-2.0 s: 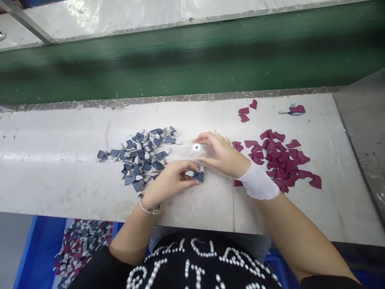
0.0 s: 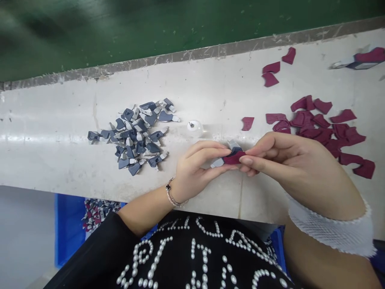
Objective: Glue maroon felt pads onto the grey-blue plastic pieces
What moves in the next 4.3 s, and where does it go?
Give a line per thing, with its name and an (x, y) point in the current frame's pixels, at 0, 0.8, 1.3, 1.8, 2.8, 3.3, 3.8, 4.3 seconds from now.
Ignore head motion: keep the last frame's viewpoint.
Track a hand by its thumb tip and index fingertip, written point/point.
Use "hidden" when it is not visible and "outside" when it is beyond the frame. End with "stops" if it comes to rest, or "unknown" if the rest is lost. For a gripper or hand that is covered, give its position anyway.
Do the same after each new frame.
grey-blue plastic piece: (232, 153) (236, 155) (239, 159) (243, 164) (236, 167) (246, 182) (249, 183) (242, 175)
maroon felt pad: (233, 159) (236, 162) (237, 167) (241, 173) hidden hidden hidden (239, 183)
left hand: (236, 167)/(233, 154) (240, 174)/(234, 158) (240, 181)/(236, 164) (240, 183)/(239, 169) (242, 184)/(232, 174) (243, 196)/(249, 185) (243, 197)/(252, 183) (247, 194)/(224, 190)
right hand: (238, 159)/(245, 162) (237, 158)/(239, 154) (237, 168)/(241, 168) (245, 176)/(247, 173) (244, 171)/(237, 170) (244, 191)/(247, 191) (247, 192)/(248, 195) (246, 180)/(253, 188)

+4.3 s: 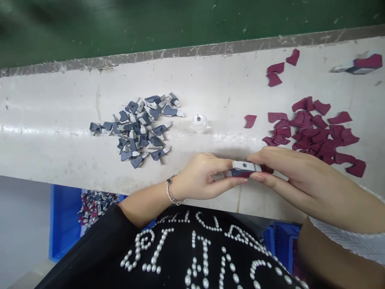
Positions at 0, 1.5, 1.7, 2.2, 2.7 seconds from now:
translucent glue bottle: (200, 123) (280, 115) (335, 109) (316, 124) (315, 126)
grey-blue plastic piece: (244, 168) (204, 89) (204, 89) (220, 88) (269, 143)
maroon felt pad: (242, 175) (207, 84) (207, 84) (218, 84) (282, 129)
grey-blue plastic piece: hidden (196, 126) (220, 133) (225, 147) (225, 147)
left hand: (249, 186)/(226, 183) (194, 118)/(201, 112) (228, 126)/(220, 123) (217, 94)/(224, 83) (259, 153)/(283, 124)
right hand: (249, 172)/(254, 181) (280, 129)/(274, 116) (312, 125)/(297, 117) (298, 135)/(281, 121) (294, 140)/(278, 130)

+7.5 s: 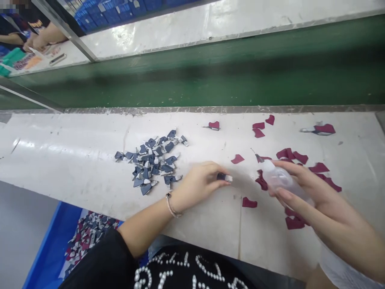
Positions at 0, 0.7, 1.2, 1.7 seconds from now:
translucent glue bottle: (283, 183) (255, 182) (253, 183) (252, 185)
left hand: (230, 183)/(227, 177) (221, 195)/(221, 178) (223, 198)/(227, 180) (223, 198)/(227, 180)
right hand: (273, 192)/(271, 167) (263, 201)/(265, 185) unknown

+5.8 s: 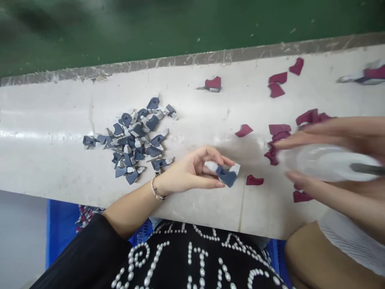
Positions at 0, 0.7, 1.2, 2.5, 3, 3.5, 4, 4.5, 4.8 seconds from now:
grey-blue plastic piece: (226, 175) (235, 205) (232, 189) (244, 193) (249, 199) (251, 199) (249, 200) (244, 210) (241, 211)
maroon felt pad: (244, 130) (241, 132) (253, 215) (241, 204) (249, 209) (249, 214) (251, 223) (247, 220) hidden
left hand: (225, 186)/(223, 167) (236, 223)/(238, 200) (235, 204)/(229, 191) (247, 213)/(244, 201) (254, 223)/(248, 210) (254, 228)/(258, 215) (247, 224)/(259, 221) (254, 233)/(246, 217) (244, 226)/(243, 207)

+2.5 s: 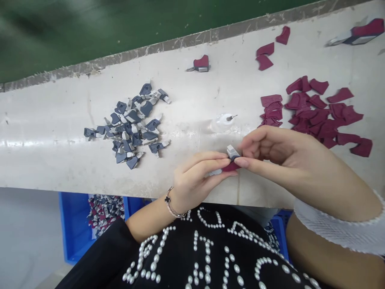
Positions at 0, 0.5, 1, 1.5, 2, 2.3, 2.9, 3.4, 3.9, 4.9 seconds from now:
grey-blue plastic piece: (232, 157) (236, 160) (238, 159) (236, 160) (231, 168) (229, 172) (228, 179) (229, 181) (221, 175) (235, 90)
maroon felt pad: (230, 167) (236, 169) (237, 173) (238, 179) (234, 176) hidden hidden hidden hidden (241, 87)
left hand: (237, 176)/(232, 163) (242, 181)/(234, 167) (242, 186)/(242, 169) (237, 185)/(243, 173) (241, 187)/(231, 170) (234, 186)/(231, 167) (230, 185)/(225, 178) (230, 192)/(230, 180) (227, 188)/(227, 180) (160, 99)/(152, 89)
right hand: (234, 160)/(237, 158) (236, 169)/(229, 164) (240, 160)/(243, 172) (236, 160)/(241, 178) (237, 172)/(227, 171) (241, 177)/(217, 164) (240, 182)/(207, 171) (238, 186)/(204, 175) (226, 181)/(206, 173) (252, 72)/(243, 85)

